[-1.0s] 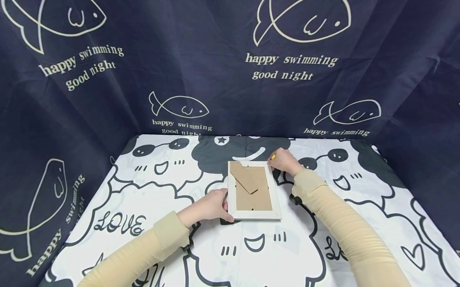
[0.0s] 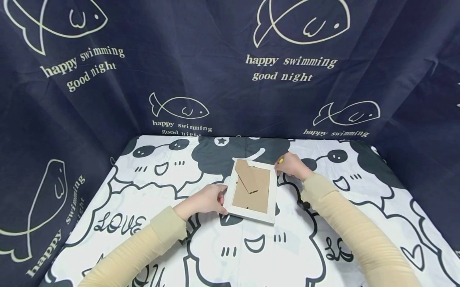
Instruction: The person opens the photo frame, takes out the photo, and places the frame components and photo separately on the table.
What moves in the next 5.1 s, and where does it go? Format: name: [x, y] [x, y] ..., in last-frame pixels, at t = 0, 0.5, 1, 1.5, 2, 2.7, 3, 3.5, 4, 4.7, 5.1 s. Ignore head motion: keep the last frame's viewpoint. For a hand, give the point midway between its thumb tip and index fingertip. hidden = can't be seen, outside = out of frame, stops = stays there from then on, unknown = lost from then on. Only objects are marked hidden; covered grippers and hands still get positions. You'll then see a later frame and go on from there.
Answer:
black and yellow screwdriver: [282, 161] [287, 164] [290, 167] [293, 170] [295, 172] [297, 173] [297, 174] [299, 176] [310, 183] [326, 165] [324, 158]
left hand: [231, 199] [228, 197] [227, 196] [225, 193] [223, 189] [223, 186] [223, 187] [223, 186] [224, 187] [228, 186] [229, 188]
right hand: [282, 168] [285, 171] [289, 175] [292, 180] [292, 182] [293, 183] [294, 184] [295, 186] [298, 179] [343, 131] [362, 132]

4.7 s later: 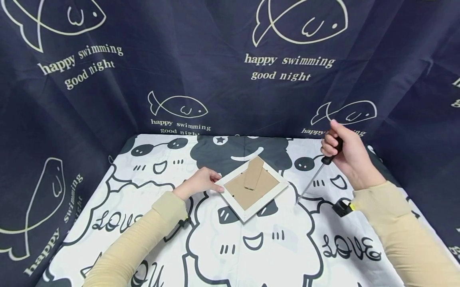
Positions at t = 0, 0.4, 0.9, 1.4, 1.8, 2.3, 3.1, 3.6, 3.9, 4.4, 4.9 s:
black and yellow screwdriver: [324, 163] [322, 156] [310, 161] [297, 167] [290, 170] [281, 174] [275, 182] [271, 183] [270, 179] [260, 165] [255, 152]
right hand: [340, 130] [359, 131] [353, 148] [337, 156] [324, 160] [308, 174] [303, 190] [297, 191] [293, 184] [276, 157] [266, 135]

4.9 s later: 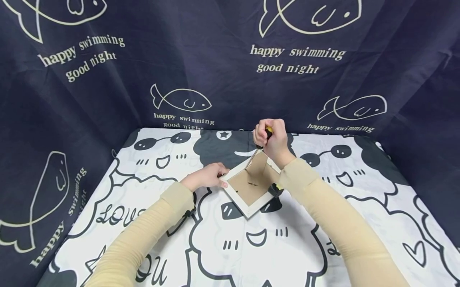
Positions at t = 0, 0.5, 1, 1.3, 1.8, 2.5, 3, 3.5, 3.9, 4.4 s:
black and yellow screwdriver: [259, 147] [253, 136] [250, 130] [248, 129] [251, 130] [273, 158] [283, 174] [313, 168] [307, 159] [300, 168]
right hand: [272, 129] [261, 112] [253, 102] [251, 100] [255, 102] [294, 147] [310, 179] [313, 167] [305, 162] [298, 171]

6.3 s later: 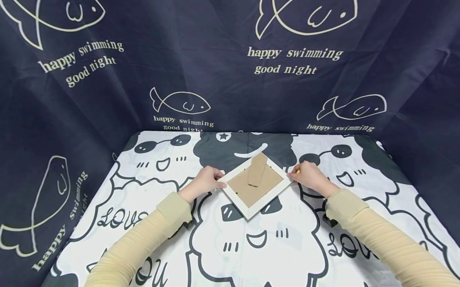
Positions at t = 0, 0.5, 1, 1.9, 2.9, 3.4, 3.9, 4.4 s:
black and yellow screwdriver: [298, 172] [299, 171] [300, 171] [300, 174] [300, 180] [299, 183] stops
left hand: [229, 183] [227, 181] [226, 180] [227, 175] [229, 166] [230, 163] [231, 160] [232, 159]
right hand: [296, 178] [296, 178] [296, 178] [296, 183] [296, 190] [294, 193] stops

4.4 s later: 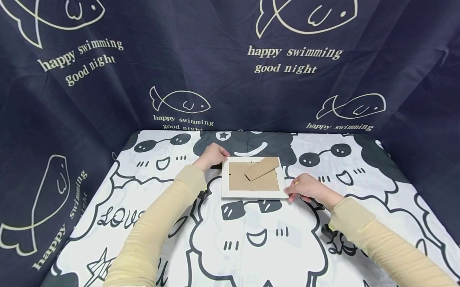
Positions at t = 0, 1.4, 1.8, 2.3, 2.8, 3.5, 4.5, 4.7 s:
black and yellow screwdriver: [297, 183] [318, 187] [314, 179] [305, 173] [303, 173] [303, 173] [309, 176] [311, 177]
left hand: [232, 158] [226, 168] [226, 180] [229, 189] [229, 195] [230, 194] [228, 192] [226, 190]
right hand: [293, 194] [293, 179] [290, 168] [284, 159] [283, 161] [282, 160] [289, 166] [290, 167]

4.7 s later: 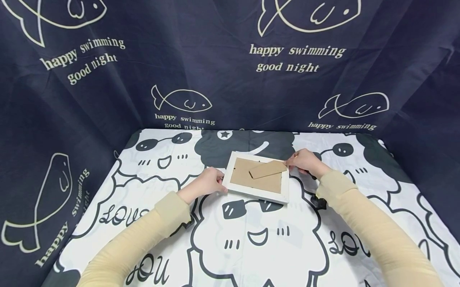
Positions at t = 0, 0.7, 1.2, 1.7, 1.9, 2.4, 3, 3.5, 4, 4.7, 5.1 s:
black and yellow screwdriver: [313, 177] [320, 185] [324, 191] [325, 196] [325, 197] [326, 199] [326, 201] [328, 200] [333, 175] [316, 154] [304, 157]
left hand: [228, 190] [226, 184] [228, 182] [228, 176] [228, 176] [229, 174] [229, 173] [232, 170] stops
right hand: [292, 167] [296, 174] [299, 179] [299, 185] [299, 186] [300, 188] [300, 189] [300, 184] [313, 151] [346, 129] [341, 142]

